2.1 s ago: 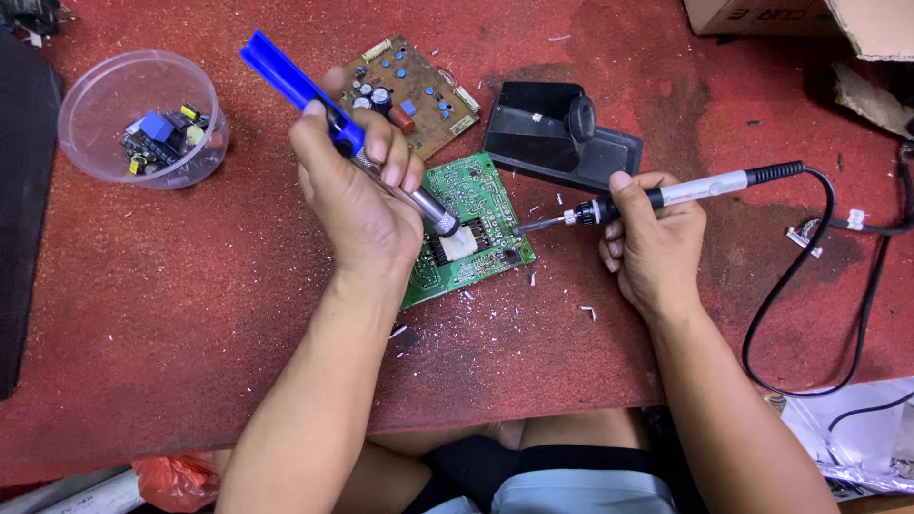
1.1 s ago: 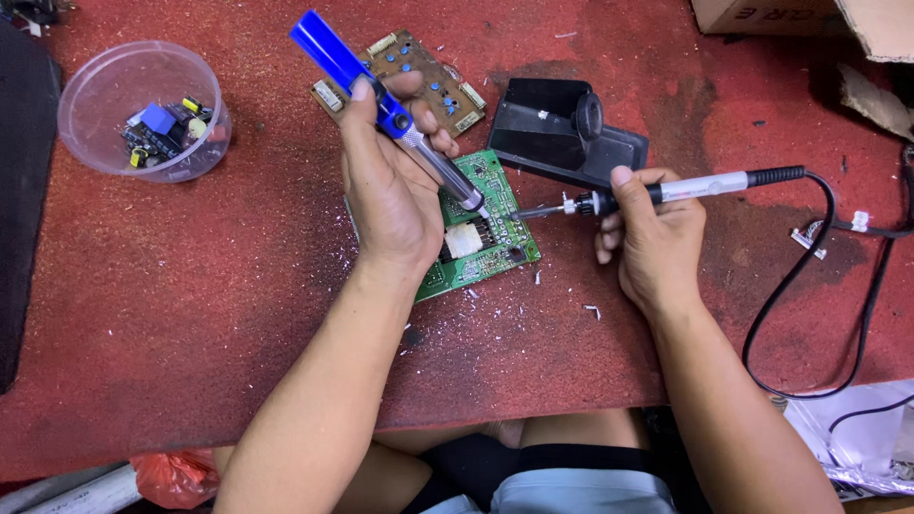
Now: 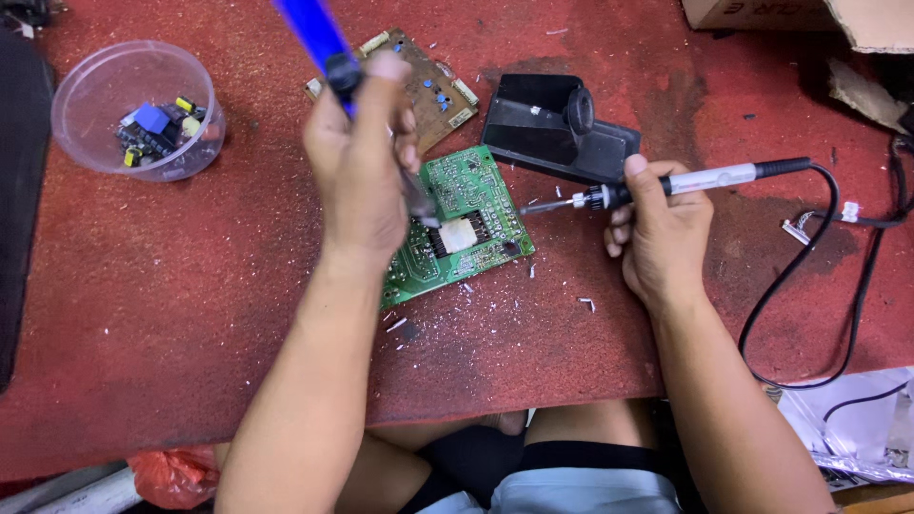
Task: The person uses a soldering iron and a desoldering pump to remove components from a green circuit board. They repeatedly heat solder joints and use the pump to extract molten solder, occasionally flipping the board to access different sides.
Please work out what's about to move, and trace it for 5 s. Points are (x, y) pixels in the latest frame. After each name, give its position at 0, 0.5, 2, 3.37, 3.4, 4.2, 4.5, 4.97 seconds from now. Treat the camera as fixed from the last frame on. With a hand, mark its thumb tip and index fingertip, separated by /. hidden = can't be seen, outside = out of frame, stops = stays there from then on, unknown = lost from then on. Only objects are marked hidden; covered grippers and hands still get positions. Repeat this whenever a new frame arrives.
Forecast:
blue and silver desoldering pump: (357, 103) (354, 173) (319, 146) (268, 87) (270, 86) (332, 97) (348, 101) (377, 105)
gray and black soldering iron: (661, 186) (673, 185) (702, 182) (678, 183) (672, 181) (651, 158) stops
green circuit board: (447, 227) (439, 228) (390, 148) (437, 233) stops
left hand: (397, 67)/(389, 90) (408, 180)/(391, 161) (353, 143)/(346, 141) (143, 31)/(284, 31) (121, 49)/(282, 40) (276, 58)/(334, 53) (292, 56)/(359, 54) (327, 66)/(396, 63)
right hand: (635, 159)/(640, 179) (649, 153)/(646, 174) (697, 147)/(686, 174) (666, 147)/(654, 185) (660, 145)/(649, 183) (623, 127)/(626, 154) (626, 126)/(626, 156) (618, 130)/(618, 157)

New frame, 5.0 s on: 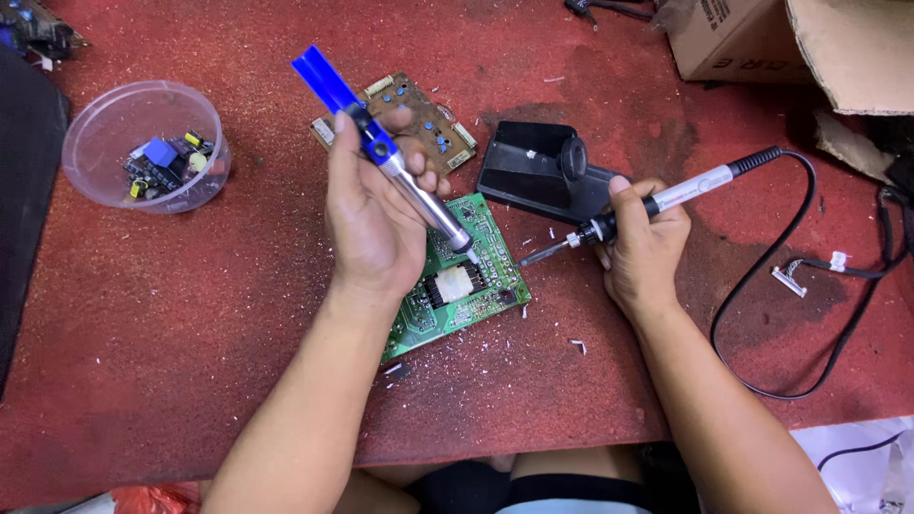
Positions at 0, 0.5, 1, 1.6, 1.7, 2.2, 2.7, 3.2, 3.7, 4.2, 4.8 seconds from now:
blue and silver desoldering pump: (386, 156) (412, 163) (424, 166) (428, 169) (428, 169) (437, 173) (449, 181) (478, 187) (410, 165) (390, 192) (437, 211)
gray and black soldering iron: (648, 207) (648, 205) (647, 208) (648, 206) (649, 207) (651, 213) (653, 217) (726, 207) (712, 209) (656, 212) (653, 212)
left hand: (339, 121)/(406, 116) (376, 135)/(438, 127) (389, 141)/(447, 133) (398, 145)/(455, 137) (396, 144)/(453, 137) (406, 150)/(460, 141) (419, 158)/(472, 150) (499, 197)/(511, 171) (406, 149)/(422, 121) (263, 158)/(383, 202) (418, 164)/(443, 140)
right hand: (618, 180)/(617, 205) (615, 183)/(615, 203) (615, 188)/(615, 208) (614, 187)/(615, 205) (613, 188)/(615, 206) (614, 191)/(618, 210) (614, 195)/(618, 214) (708, 172)/(711, 204) (692, 177)/(693, 212) (620, 191)/(630, 219) (616, 193)/(619, 213)

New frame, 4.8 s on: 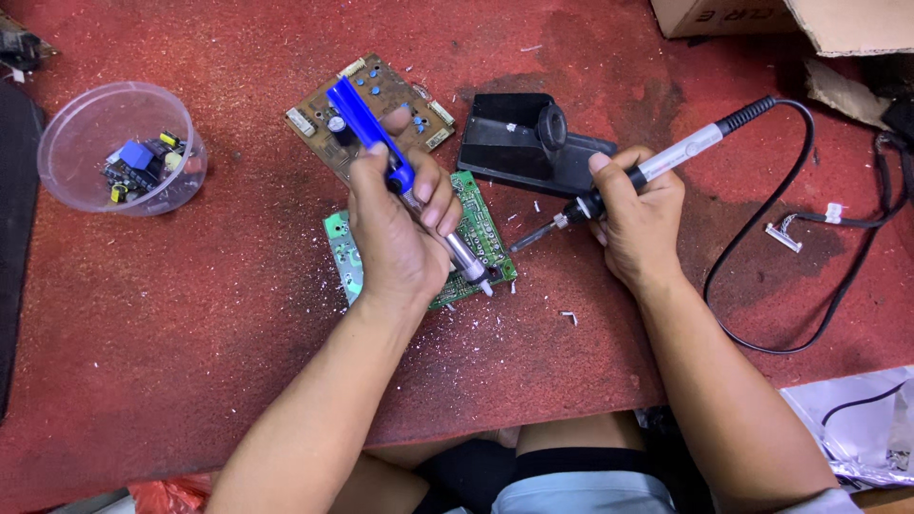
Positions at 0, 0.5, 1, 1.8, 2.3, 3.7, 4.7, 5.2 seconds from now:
blue and silver desoldering pump: (408, 188) (406, 185) (399, 181) (393, 175) (399, 176) (431, 175) (375, 168) (406, 192)
gray and black soldering iron: (634, 176) (637, 177) (637, 175) (636, 178) (638, 180) (678, 172) (660, 167) (646, 164)
left hand: (383, 142)/(408, 115) (364, 138)/(418, 122) (356, 133)/(412, 122) (348, 132)/(401, 120) (355, 134)/(408, 122) (399, 149)/(456, 139) (256, 123)/(368, 137) (363, 129)/(400, 109)
right hand: (596, 159)/(601, 179) (599, 159)/(603, 179) (598, 160)/(602, 180) (594, 165)/(601, 184) (595, 169)/(604, 187) (632, 161)/(643, 177) (619, 148)/(631, 173) (605, 145)/(610, 166)

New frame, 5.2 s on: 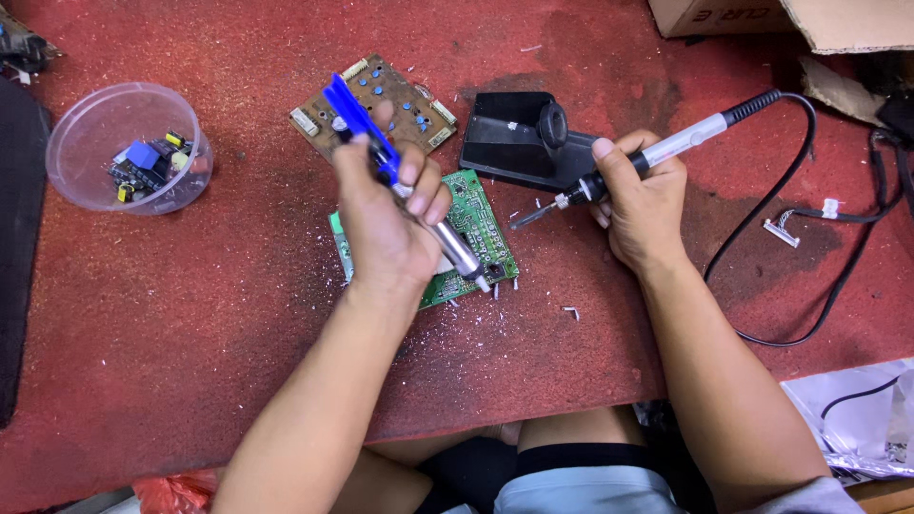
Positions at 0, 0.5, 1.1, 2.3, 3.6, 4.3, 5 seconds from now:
blue and silver desoldering pump: (404, 190) (390, 171) (379, 162) (396, 152) (374, 157) (390, 194) (528, 225)
gray and black soldering iron: (638, 161) (631, 161) (627, 162) (622, 159) (678, 150) (677, 151) (665, 155)
left hand: (362, 129)/(398, 109) (343, 132)/(385, 109) (328, 127)/(371, 110) (358, 126)/(395, 104) (295, 111)/(378, 106) (347, 138)/(355, 128) (544, 216)/(575, 197)
right hand: (598, 143)/(604, 164) (591, 140)/(599, 160) (587, 144)/(595, 163) (583, 141)/(591, 160) (650, 122)/(659, 149) (645, 123)/(648, 147) (635, 131)/(635, 154)

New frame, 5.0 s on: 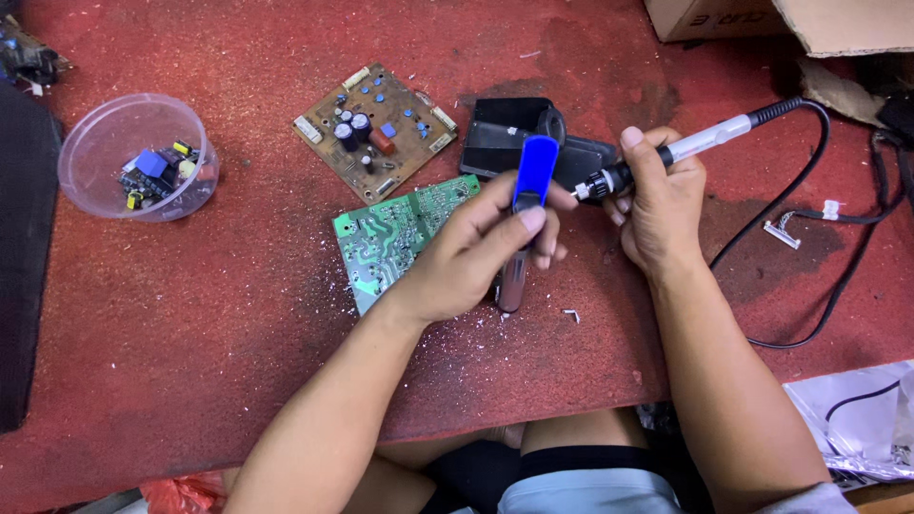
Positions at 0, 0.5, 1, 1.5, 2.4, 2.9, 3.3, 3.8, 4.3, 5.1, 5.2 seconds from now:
blue and silver desoldering pump: (524, 226) (415, 161) (346, 142) (319, 138) (334, 141) (341, 143) (344, 143) (347, 145) stops
gray and black soldering iron: (661, 156) (651, 157) (627, 162) (627, 165) (611, 169) stops
left hand: (539, 216)/(571, 197) (380, 107)/(418, 85) (296, 101)/(321, 69) (258, 104)/(288, 73) (286, 98)/(317, 73) (296, 100)/(328, 77) (298, 100)/(330, 76) (302, 101)/(333, 78) (305, 101)/(337, 78) stops
right hand: (631, 132)/(632, 155) (622, 132)/(629, 161) (592, 144)/(605, 167) (596, 145)/(605, 166) (574, 156)/(589, 176) stops

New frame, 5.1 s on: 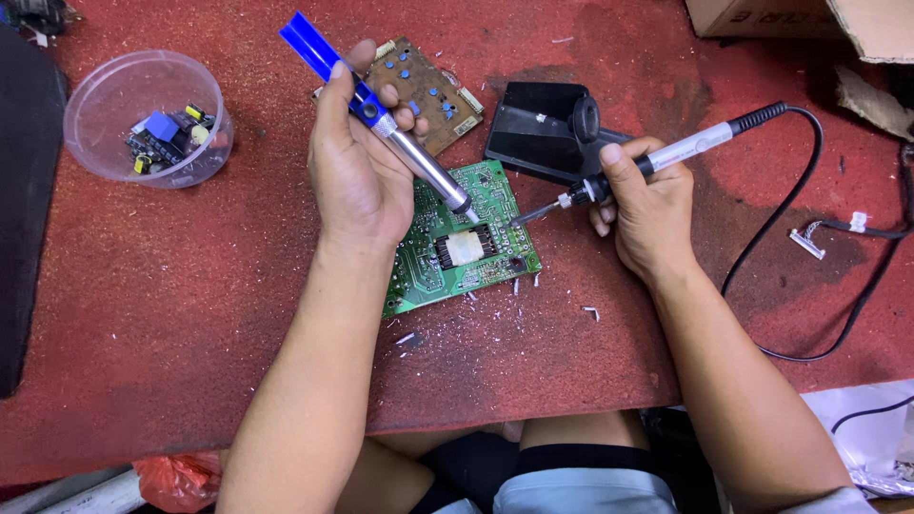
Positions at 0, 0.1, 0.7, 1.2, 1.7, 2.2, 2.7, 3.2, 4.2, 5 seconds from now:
blue and silver desoldering pump: (380, 121) (380, 122) (381, 122) (384, 123) (386, 124) (386, 125) (402, 127) (414, 130) (426, 131) (441, 133)
gray and black soldering iron: (643, 164) (643, 164) (642, 164) (642, 164) (641, 164) (642, 164) (644, 164) (646, 165) (646, 164) (661, 158)
left hand: (339, 71)/(372, 49) (341, 69)/(373, 50) (342, 71)/(375, 51) (346, 74)/(376, 54) (350, 74)/(380, 53) (350, 73)/(380, 54) (365, 78)/(397, 58) (382, 84)/(413, 65) (400, 89)/(427, 67) (424, 95)/(448, 73)
right hand: (608, 148)/(618, 173) (608, 149)/(619, 173) (608, 148)/(619, 172) (609, 148)/(619, 172) (607, 150)/(615, 173) (609, 149)/(619, 171) (608, 149)/(618, 170) (611, 151)/(619, 173) (612, 147)/(620, 170) (632, 140)/(637, 159)

